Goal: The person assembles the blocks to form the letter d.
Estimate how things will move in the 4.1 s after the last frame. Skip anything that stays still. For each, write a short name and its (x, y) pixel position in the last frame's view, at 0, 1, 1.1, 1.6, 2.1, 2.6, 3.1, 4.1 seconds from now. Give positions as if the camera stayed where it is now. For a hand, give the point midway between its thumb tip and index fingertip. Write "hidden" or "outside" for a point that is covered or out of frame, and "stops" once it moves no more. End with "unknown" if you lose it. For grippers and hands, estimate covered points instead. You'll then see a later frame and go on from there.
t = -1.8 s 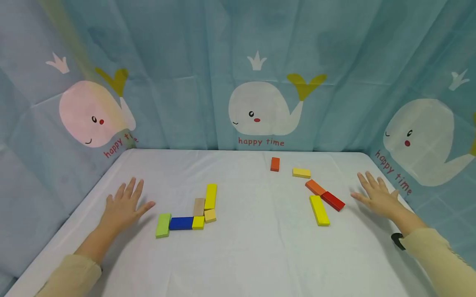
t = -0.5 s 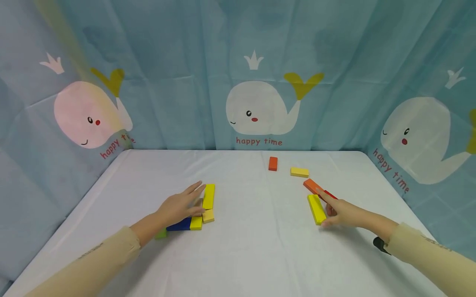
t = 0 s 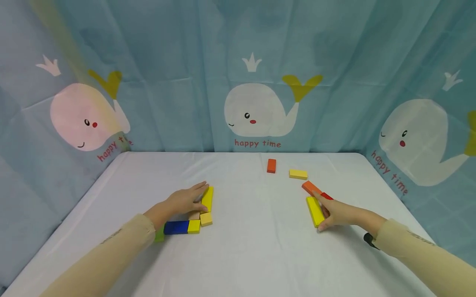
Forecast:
long yellow block: (315, 212) (315, 215) (312, 215) (281, 240) (273, 247) stops
right hand: (312, 212) (309, 215) (307, 216) (275, 242) (267, 253) (271, 265) stops

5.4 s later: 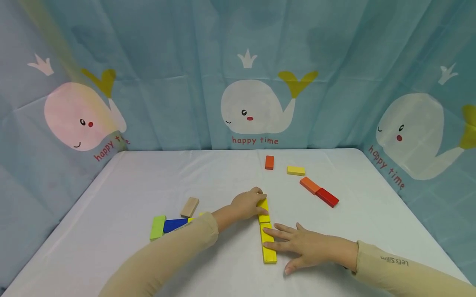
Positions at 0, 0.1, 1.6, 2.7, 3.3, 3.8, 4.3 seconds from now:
red block: (327, 196) (327, 196) (327, 196) (302, 171) (264, 186) stops
left hand: (263, 207) (264, 208) (264, 234) (265, 236) stops

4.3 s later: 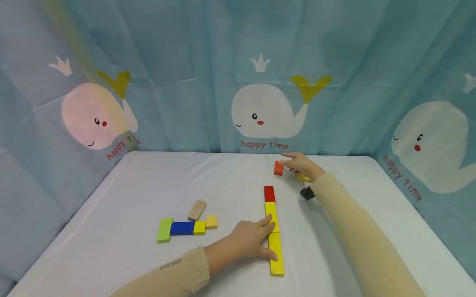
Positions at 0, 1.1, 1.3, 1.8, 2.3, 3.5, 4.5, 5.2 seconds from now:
orange block: (278, 168) (273, 166) (269, 171) (268, 176) stops
left hand: (273, 246) (273, 245) (273, 245) (273, 245) (273, 245) (254, 232) (294, 192) (316, 203)
right hand: (275, 161) (268, 163) (265, 168) (263, 174) (262, 178) (272, 205) (268, 252) unknown

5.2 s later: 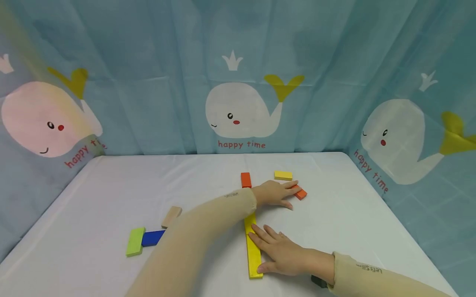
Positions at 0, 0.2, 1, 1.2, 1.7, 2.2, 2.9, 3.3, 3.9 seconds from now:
orange block: (299, 192) (295, 194) (276, 189) (269, 189) (251, 191) (233, 194) (229, 204) stops
left hand: (294, 201) (291, 200) (272, 189) (263, 192) (243, 195) (224, 196) (223, 211) stops

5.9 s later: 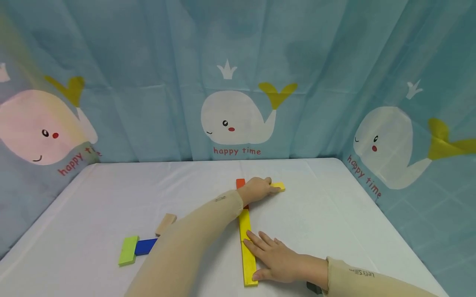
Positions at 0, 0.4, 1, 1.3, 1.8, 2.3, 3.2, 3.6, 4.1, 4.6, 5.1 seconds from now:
pale yellow rectangular block: hidden hidden (252, 194) (247, 197) (229, 199) (221, 206) (207, 218) stops

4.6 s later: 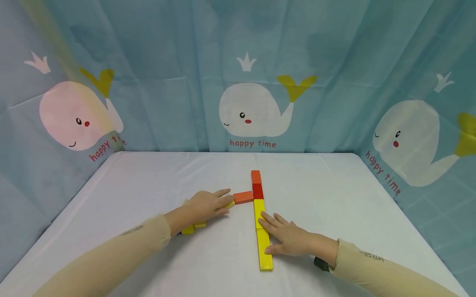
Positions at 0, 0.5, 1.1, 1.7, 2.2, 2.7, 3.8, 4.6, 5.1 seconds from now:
blue block: hidden (174, 232) (172, 229) (174, 224) (202, 238) (204, 233) (208, 223) stops
left hand: (225, 208) (189, 215) (169, 232) (170, 232) (198, 245) (199, 243) (204, 231) (205, 229) (178, 224)

